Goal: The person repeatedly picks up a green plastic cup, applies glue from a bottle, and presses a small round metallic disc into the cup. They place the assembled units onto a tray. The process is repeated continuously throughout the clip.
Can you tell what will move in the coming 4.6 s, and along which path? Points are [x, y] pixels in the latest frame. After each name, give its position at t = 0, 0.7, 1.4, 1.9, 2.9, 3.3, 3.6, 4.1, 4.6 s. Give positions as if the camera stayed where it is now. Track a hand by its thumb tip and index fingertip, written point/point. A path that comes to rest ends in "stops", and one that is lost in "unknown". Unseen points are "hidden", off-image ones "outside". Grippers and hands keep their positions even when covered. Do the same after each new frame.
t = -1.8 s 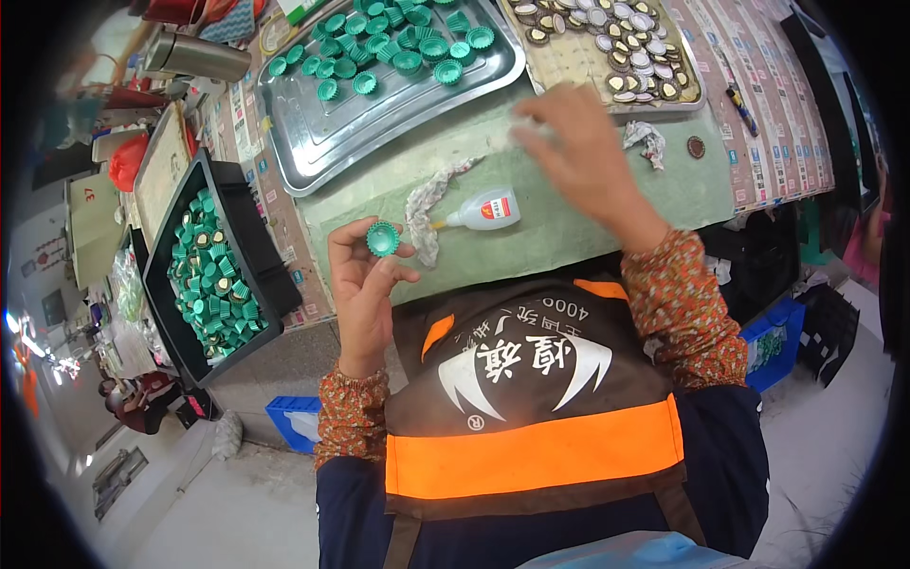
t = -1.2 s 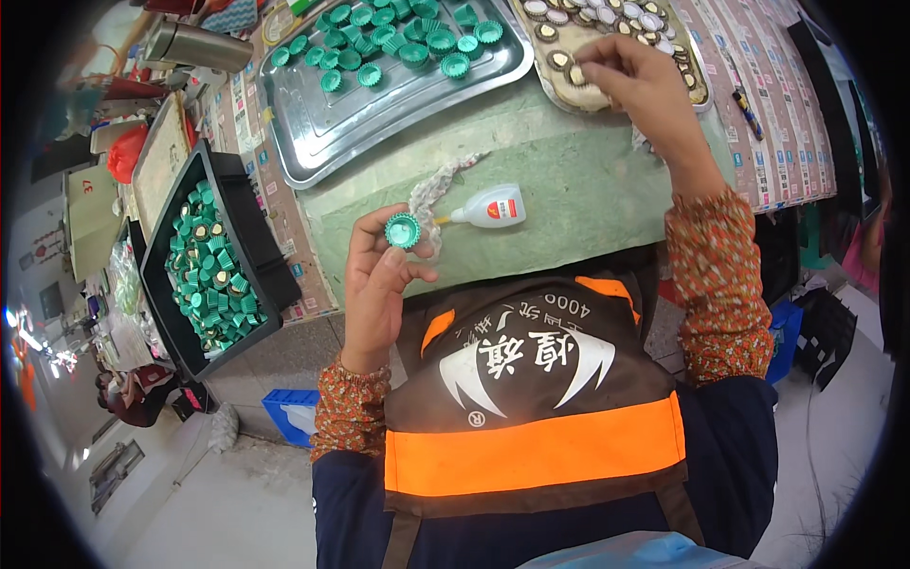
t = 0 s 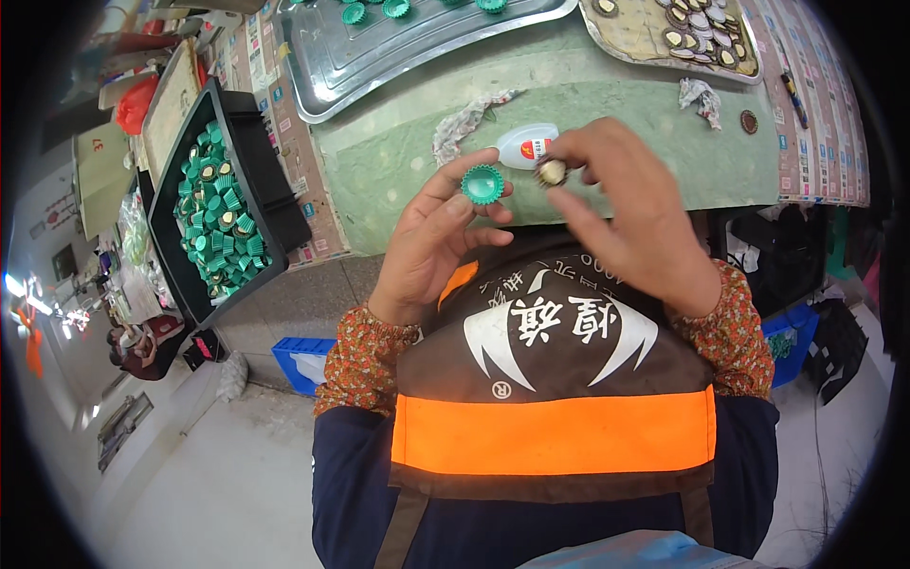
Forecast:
green fluted plastic cup: [482, 185] [493, 199] [497, 210] [498, 211] hidden hidden hidden hidden hidden
brown and gold disc: [552, 172] [499, 200] [497, 213] [498, 215] hidden hidden hidden hidden hidden
green fluted plastic cup: [352, 14] [352, 14] [352, 14] [352, 14] [352, 14] [355, 23] [391, 125] [467, 148] [527, 177]
white glue bottle with yellow nozzle: [526, 147] [526, 147] [526, 147] [526, 147] [520, 147] [546, 148] [559, 132] [573, 126] [570, 145]
long twisted white rag: [458, 127] [458, 127] [458, 127] [458, 127] [458, 127] [458, 127] [458, 127] [496, 129] [501, 121]
left hand: [466, 197]/[488, 156] [482, 212]/[495, 176] [493, 211]/[498, 185] [495, 218]/[498, 189] [333, 45]/[331, 32] [355, 22]/[341, 20] [392, 122]/[389, 118] [472, 153]/[466, 141] [520, 185]/[528, 154]
right hand: [569, 197]/[566, 157] [517, 221]/[510, 183] [514, 226]/[509, 193] [513, 229]/[526, 208] [543, 170]/[518, 126] [569, 160]/[544, 124] [553, 154]/[545, 124] [551, 148]/[549, 119] [534, 162]/[543, 147]

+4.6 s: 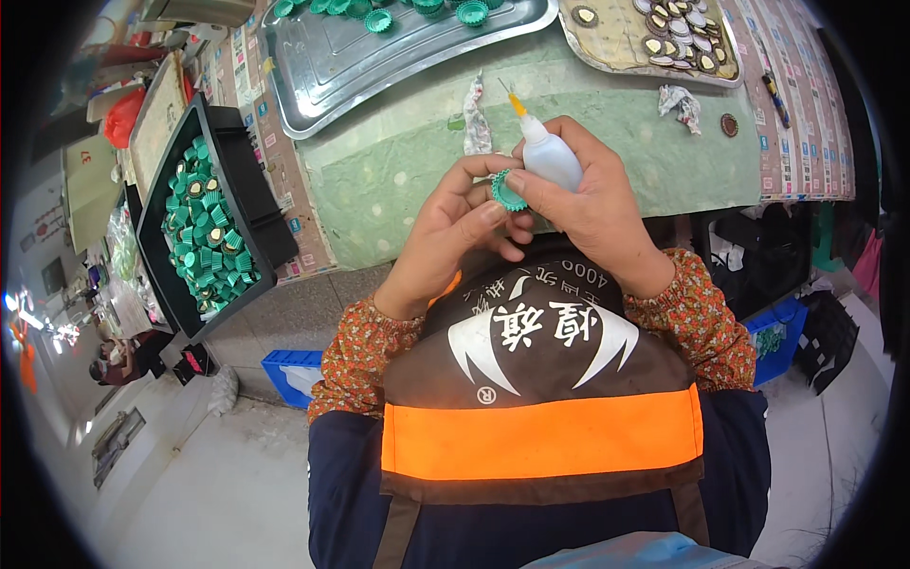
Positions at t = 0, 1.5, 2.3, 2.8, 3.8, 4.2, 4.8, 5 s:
green fluted plastic cup: [509, 189] [473, 198] [478, 203] [472, 209] [446, 207] [452, 210] [444, 208] [445, 209]
white glue bottle with yellow nozzle: [550, 158] [558, 245] [558, 244] [567, 224] [568, 219] [559, 225] [535, 167] [542, 158]
left hand: [502, 197]/[510, 166] [465, 213]/[482, 168] [468, 215]/[485, 175] [452, 215]/[483, 191] [444, 217]/[447, 182] [453, 228]/[445, 187] [420, 216]/[457, 181] [421, 214]/[461, 183]
right hand: [515, 175]/[525, 159] [533, 260]/[539, 221] [533, 255]/[540, 223] [542, 237]/[550, 206] [535, 233]/[542, 197] [528, 242]/[534, 203] [525, 175]/[528, 145] [545, 153]/[547, 126]

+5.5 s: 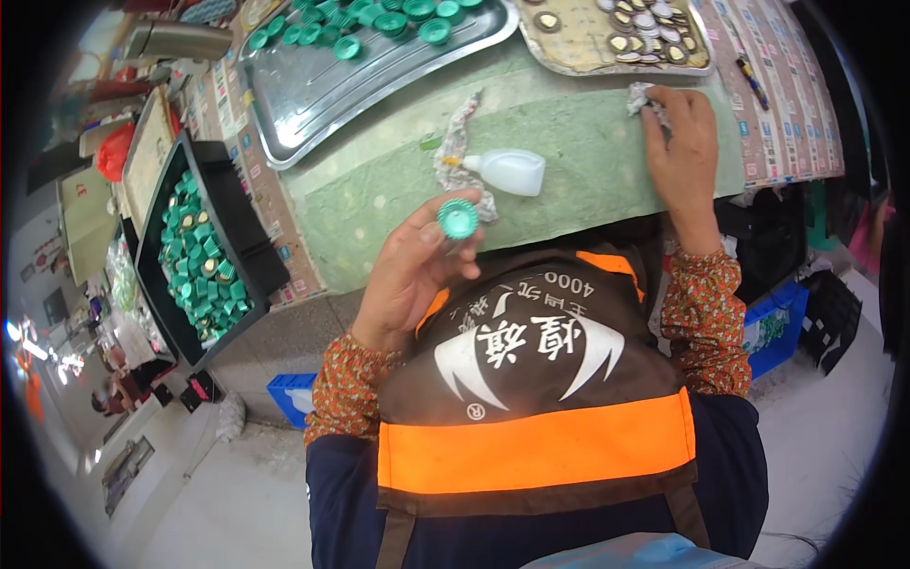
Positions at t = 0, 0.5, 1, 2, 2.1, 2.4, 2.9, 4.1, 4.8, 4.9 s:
green fluted plastic cup: [458, 219] [465, 227] [473, 234] [440, 202] [440, 201] [440, 202] [452, 216] [462, 229] stops
brown and gold disc: [547, 21] [547, 21] [547, 21] [548, 18] [549, 18] [497, 144] [464, 216] [467, 230] [462, 233] [462, 236]
small crumpled white rag: [647, 101] [478, 243] [493, 232] [613, 124] stops
left hand: [437, 225]/[467, 194] [456, 229]/[491, 204] [455, 231]/[487, 212] [426, 217]/[447, 176] [424, 214]/[446, 175] [420, 212]/[447, 173] [445, 232]/[455, 190] [459, 243]/[469, 204] [457, 233]/[448, 204] [456, 232]/[445, 201]
right hand: [653, 110]/[654, 92] [507, 255]/[484, 235] [522, 244]/[506, 216] [552, 23]/[563, 12] [555, 24]/[566, 11] [519, 156]/[508, 116] [485, 233]/[473, 200] [489, 252]/[472, 211] [486, 245]/[491, 219] [491, 243]/[494, 216]

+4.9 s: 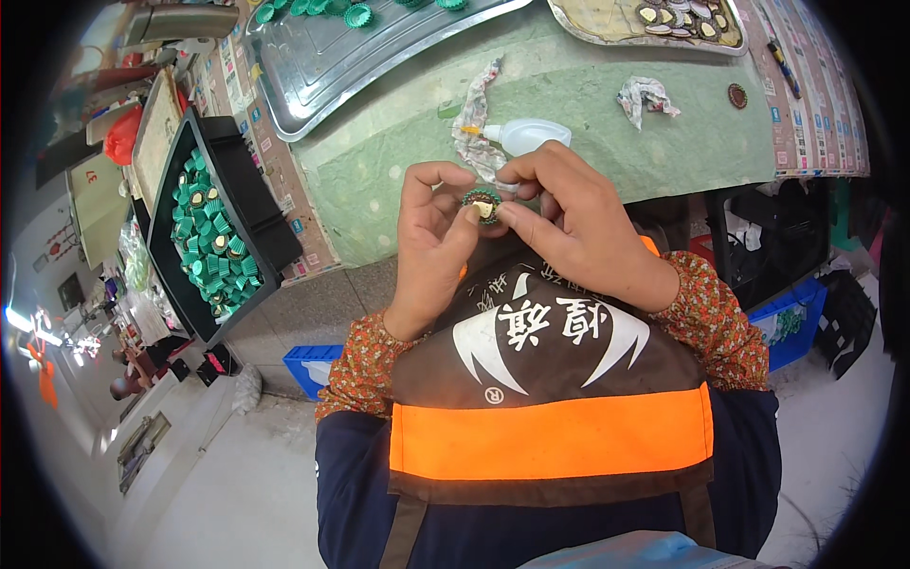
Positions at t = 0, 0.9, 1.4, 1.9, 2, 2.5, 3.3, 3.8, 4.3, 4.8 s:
green fluted plastic cup: [482, 205] [474, 232] [470, 256] [460, 220] [456, 216] [203, 242] hidden hidden hidden hidden
brown and gold disc: [482, 209] [472, 245] [459, 239] [447, 233] [444, 225] [205, 241] hidden hidden hidden hidden
green fluted plastic cup: [358, 14] [358, 14] [358, 14] [358, 14] [358, 14] [358, 14] [370, 19] [487, 151] [480, 167] [448, 167]
white glue bottle with yellow nozzle: [533, 137] [533, 137] [533, 137] [533, 137] [533, 137] [531, 141] [563, 128] [529, 108] [522, 137] [560, 207]
left hand: [476, 204]/[465, 171] [472, 233]/[467, 214] [466, 258]/[463, 239] [448, 222]/[451, 209] [446, 218]/[447, 202] [204, 247]/[199, 237] [374, 20]/[359, 18] [477, 155]/[486, 124] [468, 175]/[489, 142] [418, 171]/[459, 136]
right hand: [514, 217]/[517, 188] [485, 238]/[497, 221] [478, 267]/[487, 249] [491, 206]/[487, 208] [486, 208]/[484, 205] [542, 159]/[521, 109] [546, 150]/[539, 106] [489, 135]/[493, 96] [490, 156]/[502, 125] [539, 224]/[533, 167]

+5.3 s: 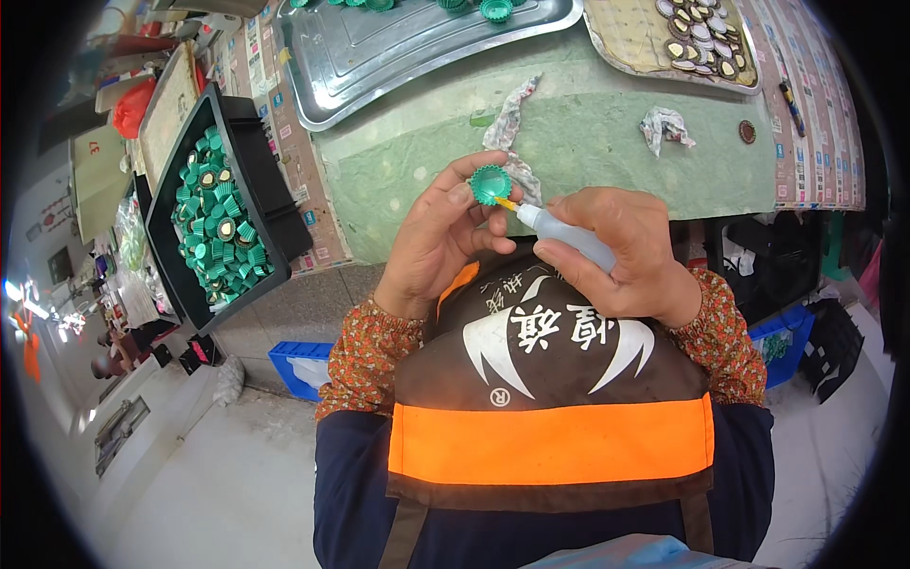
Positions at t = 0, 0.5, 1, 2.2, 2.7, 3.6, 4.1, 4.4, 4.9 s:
green fluted plastic cup: [491, 185] [496, 190] [475, 193] [459, 174] [467, 172] [484, 179] [495, 192] [500, 191] [509, 199]
brown and gold disc: hidden hidden hidden outside [612, 18] [504, 182] [502, 192] [507, 191] [508, 202]
white glue bottle with yellow nozzle: [573, 240] [570, 239] [591, 188] [605, 151] stops
left hand: [466, 182]/[499, 157] [470, 186]/[503, 167] [440, 189]/[476, 183] [438, 184]/[448, 151] [447, 178]/[465, 151] [458, 183]/[491, 156] [471, 189]/[500, 165] [476, 190]/[503, 164] [497, 203]/[509, 170]
right hand: [547, 250]/[558, 216] [547, 251]/[558, 222] [571, 198]/[582, 165] outside [619, 27]/[619, 2] [528, 204]/[503, 157] [527, 212]/[502, 168] [531, 212]/[507, 168] [527, 221]/[519, 187]

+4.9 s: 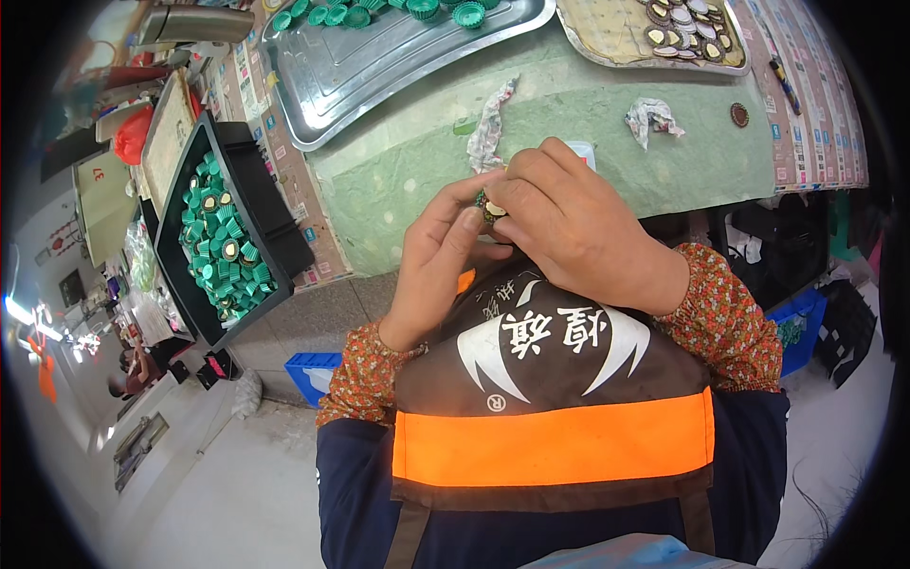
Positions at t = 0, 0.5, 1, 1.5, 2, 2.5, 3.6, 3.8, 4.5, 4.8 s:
green fluted plastic cup: [491, 208] [497, 217] [341, 189] hidden hidden hidden hidden hidden hidden hidden
brown and gold disc: [493, 209] [496, 220] [338, 192] hidden hidden hidden hidden hidden hidden hidden
green fluted plastic cup: [422, 6] [422, 6] [422, 6] [422, 6] [418, 16] [394, 22] hidden hidden [469, 197] [473, 202]
white glue bottle with yellow nozzle: [580, 154] [580, 154] [580, 154] [544, 168] [570, 139] [548, 120] [526, 165] [506, 187] [579, 232] [568, 241]
left hand: [482, 211]/[494, 177] [495, 220]/[486, 196] [326, 203]/[328, 180] [323, 72]/[312, 51] [416, 10]/[412, 2] [412, 20]/[401, 15] [480, 173]/[492, 147] [466, 191]/[487, 158] [446, 199]/[480, 162] [449, 202]/[485, 170]
right hand: [513, 227]/[499, 195] [515, 230]/[519, 209] [517, 213]/[510, 190] [562, 189]/[539, 142] [573, 163]/[560, 120] [531, 144]/[530, 108] [516, 190]/[511, 147] [510, 216]/[484, 158] [557, 250]/[553, 199] [545, 254]/[548, 212]

